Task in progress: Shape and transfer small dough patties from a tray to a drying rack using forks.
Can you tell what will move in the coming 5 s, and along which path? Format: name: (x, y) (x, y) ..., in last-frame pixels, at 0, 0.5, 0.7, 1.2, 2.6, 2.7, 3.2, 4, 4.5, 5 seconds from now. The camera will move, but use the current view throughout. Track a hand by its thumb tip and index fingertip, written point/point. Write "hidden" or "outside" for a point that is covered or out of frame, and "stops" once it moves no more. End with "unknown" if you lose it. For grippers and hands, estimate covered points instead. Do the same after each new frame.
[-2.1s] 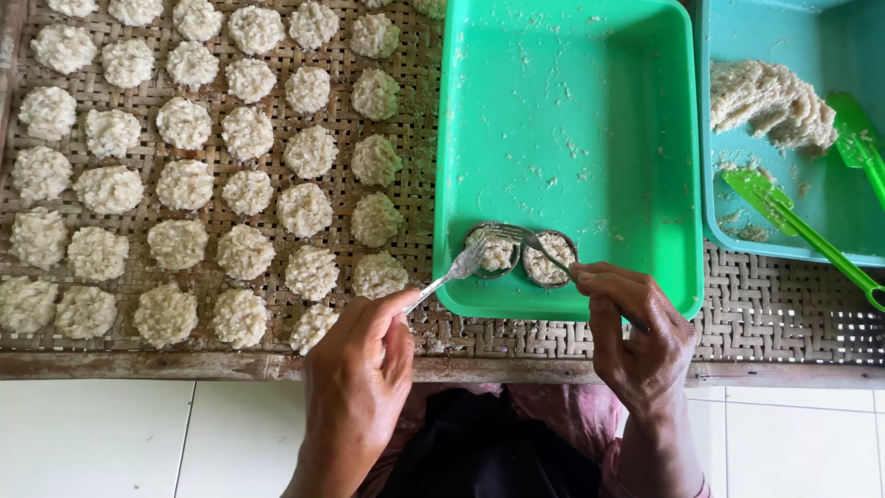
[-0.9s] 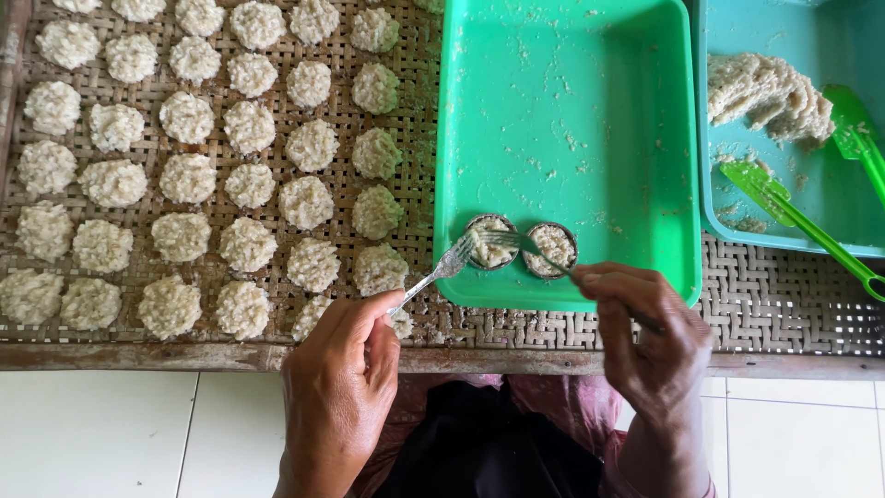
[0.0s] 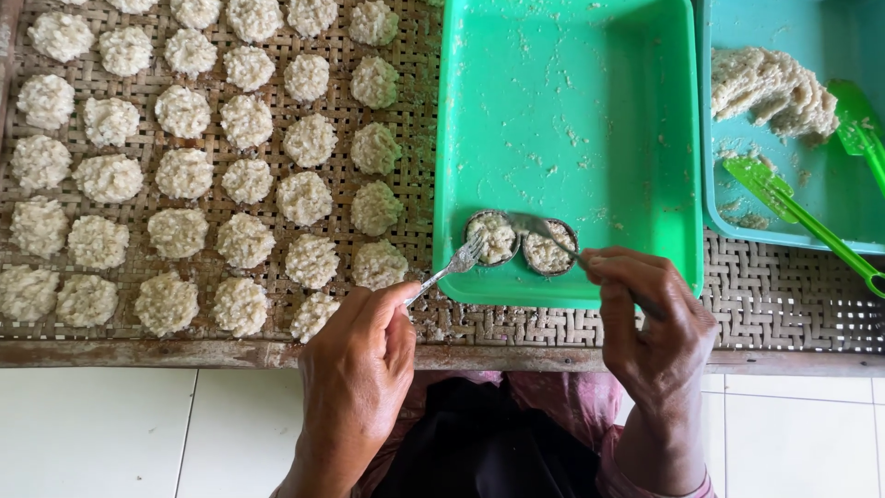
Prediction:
darker metal fork: (575, 255) (570, 278) (566, 279) (592, 260) (568, 246) (570, 249) (570, 259) (558, 248) (562, 253) (580, 271)
left hand: (399, 320)/(408, 288) (402, 330)/(412, 294) (411, 326)/(422, 296) (393, 328)/(400, 289) (402, 308)/(409, 275) (409, 304)/(416, 276) (387, 317)/(395, 284) stops
right hand: (605, 276)/(599, 267) (603, 304)/(593, 294) (592, 300)/(587, 288) (631, 272)/(622, 257) (601, 259)/(592, 245) (600, 266)/(592, 249) (607, 273)/(598, 259) (592, 261)/(583, 247) (594, 263)/(584, 249) (617, 279)/(609, 263)

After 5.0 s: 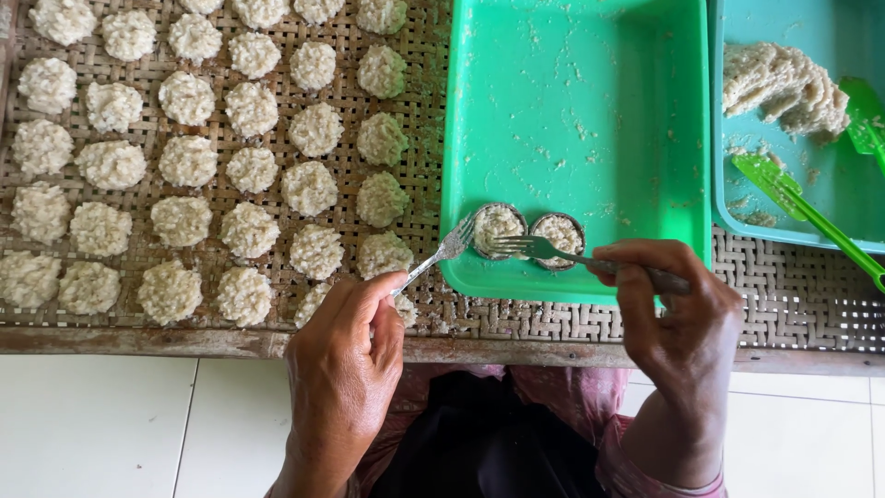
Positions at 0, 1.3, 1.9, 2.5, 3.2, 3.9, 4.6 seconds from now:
dough-coated patterned metal fork: (427, 264) (502, 275) (505, 271) (499, 267) (522, 268) (510, 255) (516, 274)
darker metal fork: (588, 261) outside outside (884, 146) (661, 249) (681, 252) (664, 255)
left hand: (385, 311)/(397, 274) (451, 313)/(479, 280) (456, 306)/(481, 276) (450, 303)/(473, 273) (481, 296)/(499, 268) (465, 290)/(484, 259) (473, 303)/(490, 275)
right hand: (626, 270)/(618, 253) outside outside outside (695, 256)/(686, 243) (724, 265)/(721, 249) (705, 263)/(694, 252)

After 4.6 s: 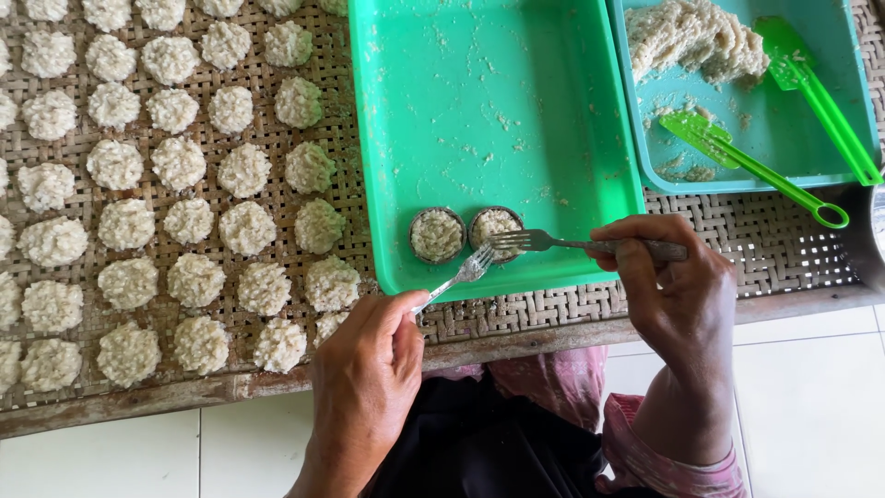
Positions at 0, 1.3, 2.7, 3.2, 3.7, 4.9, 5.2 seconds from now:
dough-coated patterned metal fork: (442, 289) (439, 277) (363, 331) (240, 351) (252, 348) (273, 339) (271, 337)
darker metal fork: (584, 245) (609, 237) (432, 310) (312, 292) (320, 296) (344, 289) (343, 288)
metal ring mold: (437, 235) (437, 235) (437, 235) (437, 235) (451, 250) (449, 166) (436, 176)
left hand: (406, 325)/(414, 296) (407, 311)/(415, 284) (379, 375)/(395, 378) (274, 371)/(306, 354) (282, 371)/(311, 345) (306, 360)/(333, 344) (307, 359)/(328, 342)
right hand: (623, 246)/(610, 237) (646, 239)/(634, 230) (409, 404)/(391, 402) (449, 252)/(417, 238) (453, 283)/(430, 246) (438, 159)/(416, 143) (439, 172)/(414, 152)

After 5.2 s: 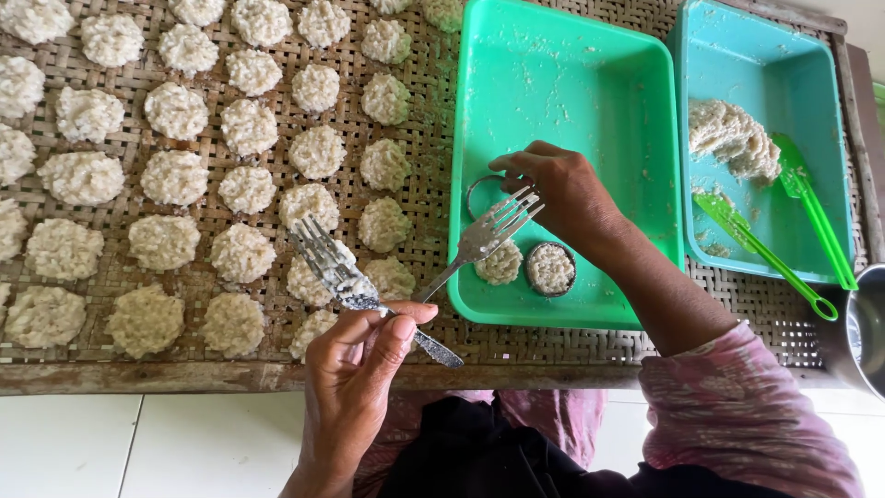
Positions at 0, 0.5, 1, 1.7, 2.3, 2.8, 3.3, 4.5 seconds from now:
dough-coated patterned metal fork: (371, 302) (369, 303) (378, 301) (383, 296) (405, 287) (412, 277) (450, 260) (481, 242)
darker metal fork: (455, 266) (453, 266) (464, 265) (465, 263) (485, 260) (487, 253) (520, 240) (540, 225)
metal ring mold: (550, 268) (550, 268) (550, 268) (562, 261) (562, 200) (541, 201) stops
lime green spatula with loop handle: (765, 253) (765, 253) (765, 253) (765, 253) (765, 253) (765, 253) (765, 253) (794, 171)
left hand: (407, 330)/(424, 318) (406, 328)/(422, 319) (416, 327)/(435, 316) (418, 323)/(432, 319) (441, 318)/(452, 310) (447, 306)/(457, 303) (477, 291)/(487, 287) (505, 270)/(513, 269)
right hand: (512, 192)/(497, 170) (536, 191)/(503, 170) (549, 291)/(532, 227) (574, 254)/(555, 242) (587, 183)/(574, 170) (574, 190)/(565, 171) (722, 206)/(730, 182) (786, 154)/(780, 142)

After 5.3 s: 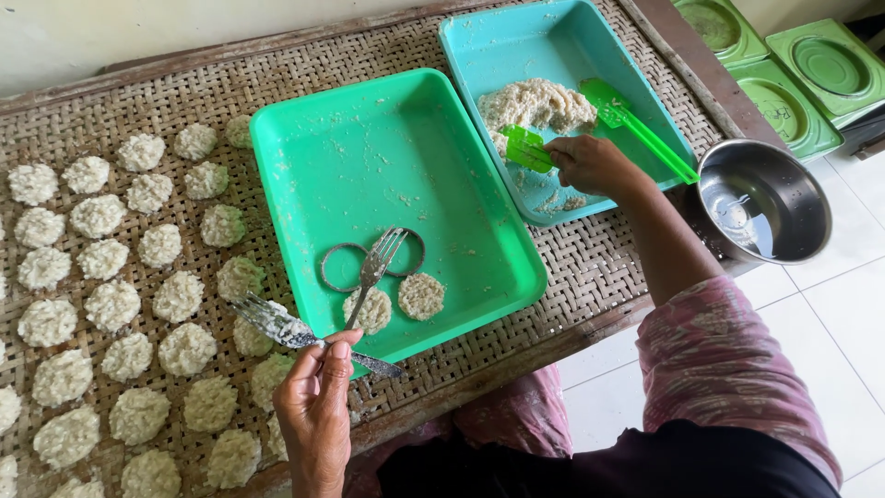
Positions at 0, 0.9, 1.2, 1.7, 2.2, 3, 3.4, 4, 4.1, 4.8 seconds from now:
dough-coated patterned metal fork: (311, 340) (265, 369) (253, 384) (270, 378) (266, 384) (288, 371) (289, 370) (278, 369) (285, 371) (328, 336)
darker metal fork: (362, 297) (315, 319) (294, 339) (299, 346) (303, 345) (333, 328) (335, 329) (323, 329) (325, 337) (355, 316)
lime green spatula with loop handle: (581, 162) (479, 197) (419, 251) (408, 263) (447, 218) (568, 135) (562, 158) (555, 162) (518, 202) (456, 249)
small lump of dough: hidden (401, 187) (363, 247) (361, 275) stops
larger lump of dough: hidden hidden hidden hidden hidden hidden (502, 137) (488, 128) (450, 193) (401, 253)
left hand: (345, 353)/(358, 345) (303, 376)/(319, 362) (286, 392)/(300, 381) (292, 387)/(299, 380) (289, 397)/(301, 387) (316, 379)/(328, 372) (319, 380)/(329, 371) (308, 381)/(320, 371) (312, 382)/(320, 369) (344, 355)/(351, 348)
right hand: (550, 156)/(544, 152) (482, 207)/(455, 180) (425, 261)/(391, 240) (414, 275)/(376, 256) (452, 233)/(423, 202) (552, 131)/(543, 119) (543, 154)/(534, 150) (547, 167)/(529, 148) (521, 206)/(501, 190) (462, 255)/(441, 242)

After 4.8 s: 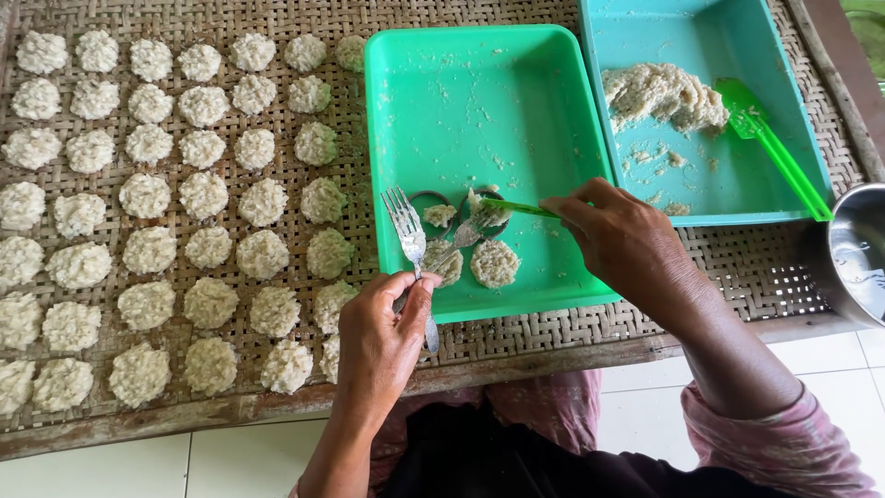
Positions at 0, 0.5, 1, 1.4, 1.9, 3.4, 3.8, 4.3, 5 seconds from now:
dough-coated patterned metal fork: (416, 266) (413, 267) (420, 264) (408, 271) (398, 273) (398, 276) (394, 280) (387, 283) (388, 285)
lime green spatula with loop handle: (560, 216) (562, 206) (595, 189) (568, 195) (748, 142) (798, 189) (717, 180) (751, 172) (726, 141)
small lump of dough: hidden hidden hidden hidden hidden (712, 152) (641, 141) (666, 137) (640, 105)
left hand: (428, 289)/(433, 284) (428, 290)/(435, 285) (433, 286)/(434, 281) (421, 293)/(429, 288) (416, 299)/(424, 290) (419, 301)/(425, 294) (415, 303)/(422, 297) stops
right hand: (566, 224)/(548, 204) (556, 209)/(545, 190) (591, 191)/(580, 174) (561, 193)/(549, 177) (738, 140)/(734, 122) (781, 176)/(789, 195) (701, 171)/(689, 168) (738, 169)/(722, 162) (707, 136)/(702, 117)

